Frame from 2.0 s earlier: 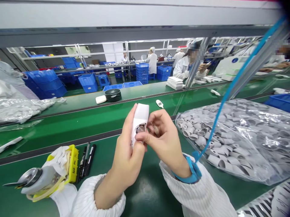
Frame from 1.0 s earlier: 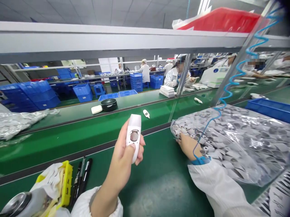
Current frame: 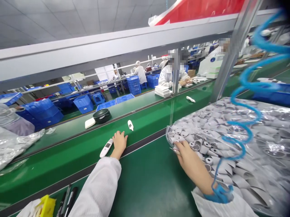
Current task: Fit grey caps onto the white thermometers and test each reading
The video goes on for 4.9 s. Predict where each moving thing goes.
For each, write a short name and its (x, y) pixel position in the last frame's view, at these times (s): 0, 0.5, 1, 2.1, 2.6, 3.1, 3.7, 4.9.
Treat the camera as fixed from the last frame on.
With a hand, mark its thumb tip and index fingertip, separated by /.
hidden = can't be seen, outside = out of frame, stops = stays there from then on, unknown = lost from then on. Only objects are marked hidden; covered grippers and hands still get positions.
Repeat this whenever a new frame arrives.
grey cap: (177, 147) (174, 152) (171, 145) (107, 166) (115, 161) (118, 157) (99, 147) (103, 148)
thin metal pry tool: hidden hidden hidden (133, 186) hidden hidden (125, 178) hidden
left hand: (126, 135)/(122, 132) (134, 124)/(131, 124) (114, 131)/(121, 125) (119, 198)/(112, 150) (122, 187)/(118, 157) (125, 181)/(117, 190) (101, 167)/(100, 151) (97, 164)/(110, 147)
right hand: (177, 149)/(173, 147) (173, 150)/(171, 152) (167, 142)/(165, 140) (111, 165)/(105, 150) (112, 166)/(103, 154) (114, 161)/(108, 147) (109, 164)/(116, 153) (97, 170)/(116, 176)

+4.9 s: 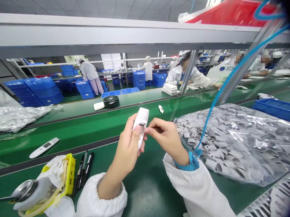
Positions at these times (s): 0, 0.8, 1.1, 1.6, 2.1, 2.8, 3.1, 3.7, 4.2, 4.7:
white thermometer: (140, 128) (141, 132) (141, 130) (139, 124) (137, 128) (139, 123) (113, 127) (99, 132) stops
white thermometer: (161, 109) (161, 109) (161, 109) (161, 109) (161, 109) (161, 109) (161, 109) (146, 109) (137, 113) (146, 139)
grey cap: (143, 114) (143, 116) (143, 114) (140, 115) (138, 111) (144, 115) (116, 123) (103, 128) stops
grey cap: hidden hidden hidden hidden hidden hidden (177, 130) (178, 131) (171, 125) (165, 114)
thin metal pry tool: hidden (164, 141) (150, 151) hidden hidden hidden hidden (181, 138) (183, 134) (188, 125)
silver coin battery: (141, 128) (149, 128) (144, 130) (144, 128) (136, 125) hidden hidden hidden hidden hidden
left hand: (141, 123)/(144, 117) (142, 137)/(141, 113) (145, 136)/(140, 111) (142, 134)/(140, 112) (137, 133)/(134, 108) (138, 128)/(137, 114) (120, 125)/(117, 122) (130, 115)/(126, 114) (124, 111)/(127, 112) (150, 138)/(146, 116)
right hand: (141, 127)/(150, 136) (152, 128)/(150, 131) (146, 135)/(142, 135) (137, 127)/(142, 127) (176, 126)/(177, 126) (184, 132)/(182, 129) (180, 132)/(177, 128) (179, 131)/(176, 130) (170, 126)/(170, 122) (169, 112)/(166, 108)

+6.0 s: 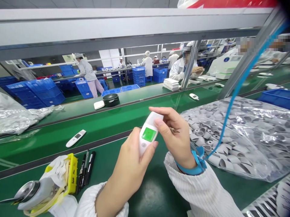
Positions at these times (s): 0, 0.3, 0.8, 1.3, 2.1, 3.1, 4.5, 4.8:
white thermometer: (149, 134) (151, 132) (158, 134) (151, 134) (131, 130) (140, 138) hidden hidden
grey cap: (155, 119) (158, 117) (169, 116) (160, 118) (129, 111) (146, 119) (131, 119) (130, 124)
thin metal pry tool: hidden hidden hidden hidden (143, 127) (156, 133) (181, 157) (156, 172)
silver coin battery: hidden hidden hidden hidden (134, 128) (144, 140) (153, 137) (143, 137)
left hand: (154, 139)/(146, 147) (159, 137)/(150, 143) (157, 140)/(160, 136) (153, 138)/(145, 128) (131, 124)/(139, 124) (143, 142)/(144, 116) (139, 139)/(134, 109) (144, 141)/(134, 111)
right hand: (153, 117)/(148, 111) (155, 116)/(149, 110) (160, 113)/(152, 108) (153, 116)/(148, 111) (142, 127)/(149, 137) (147, 130)/(145, 136) (155, 138)/(150, 139) (143, 145)/(139, 145)

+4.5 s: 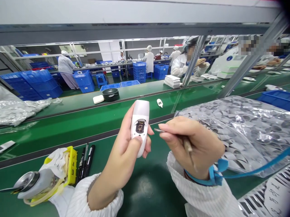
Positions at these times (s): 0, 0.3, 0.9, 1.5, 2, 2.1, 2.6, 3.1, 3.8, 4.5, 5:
white thermometer: (140, 128) (144, 127) (145, 127) (147, 126) (136, 127) (137, 127) (139, 121) (111, 120) (97, 125) stops
white thermometer: (159, 102) (159, 102) (159, 102) (159, 102) (159, 102) (159, 102) (159, 102) (159, 102) (173, 90) (128, 123) (146, 128)
grey cap: (141, 108) (145, 111) (141, 112) (154, 114) (146, 104) (145, 103) (151, 104) (117, 115) (99, 121) stops
grey cap: hidden hidden hidden hidden hidden hidden hidden (179, 122) (177, 124) (193, 96) (171, 104)
thin metal pry tool: (189, 151) (161, 166) (179, 167) (167, 134) hidden hidden hidden hidden hidden (183, 122) (180, 121)
silver coin battery: (159, 130) (147, 131) (152, 135) (149, 134) (140, 125) (140, 125) hidden hidden hidden hidden hidden
left hand: (142, 133)/(138, 103) (147, 135)/(138, 104) (147, 136)/(139, 104) (149, 139)/(146, 108) (142, 130)/(136, 103) (140, 129)/(136, 103) (141, 123)/(136, 104) (119, 118)/(115, 115) (138, 109)/(136, 108) (123, 111)/(132, 107) (147, 126)/(141, 100)
right hand: (161, 131)/(157, 132) (147, 139)/(143, 139) (151, 143)/(147, 143) (139, 134)/(148, 123) (171, 116)/(167, 117) (175, 120)/(174, 119) (183, 125)/(177, 123) (177, 121)/(175, 123) (169, 124)/(173, 124) (189, 97)/(182, 95) (173, 100)/(169, 100)

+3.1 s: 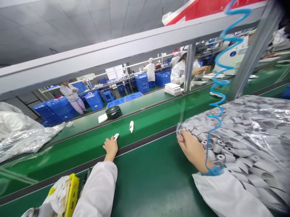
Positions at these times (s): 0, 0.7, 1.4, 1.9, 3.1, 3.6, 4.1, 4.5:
white thermometer: (116, 137) (102, 145) stops
grey cap: (117, 135) (99, 143) stops
grey cap: (180, 137) (176, 141) (165, 125) (145, 134) (137, 152) (140, 148) (139, 144) (113, 136)
thin metal pry tool: hidden hidden (161, 154) (154, 154) hidden hidden hidden (123, 155)
left hand: (119, 137)/(116, 134) (136, 126)/(135, 126) (92, 152)/(108, 141) (117, 165)/(119, 131) (141, 178)/(130, 144) (144, 171)/(136, 180) (139, 165)/(129, 148) (111, 149)/(120, 145)
right hand: (178, 136)/(177, 138) (168, 142)/(173, 141) (155, 130)/(160, 120) (142, 133)/(146, 128) (136, 152)/(125, 147) (137, 146)/(126, 142) (133, 148)/(132, 133) (124, 152)/(132, 165)

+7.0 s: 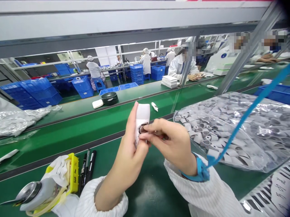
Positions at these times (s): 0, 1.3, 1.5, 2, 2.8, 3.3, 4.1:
white thermometer: (142, 125) (150, 123) (151, 123) (116, 126) (106, 127) stops
white thermometer: (155, 107) (155, 107) (155, 107) (155, 107) (142, 112) (150, 126) (161, 132)
grey cap: (143, 111) (156, 111) (157, 113) (132, 118) (110, 122) stops
grey cap: hidden hidden hidden (194, 101) (191, 99) (190, 102) (170, 114)
left hand: (144, 133)/(133, 103) (152, 130)/(147, 109) (148, 128)/(146, 111) (128, 117)/(124, 115) (134, 103)/(135, 102) (156, 127)/(144, 103) (171, 136)/(154, 106)
right hand: (139, 130)/(145, 132) (174, 112)/(176, 113) (175, 106)/(176, 109) (188, 97)/(193, 97) (191, 92)/(189, 97) (190, 94)/(185, 96) (171, 106)/(164, 104)

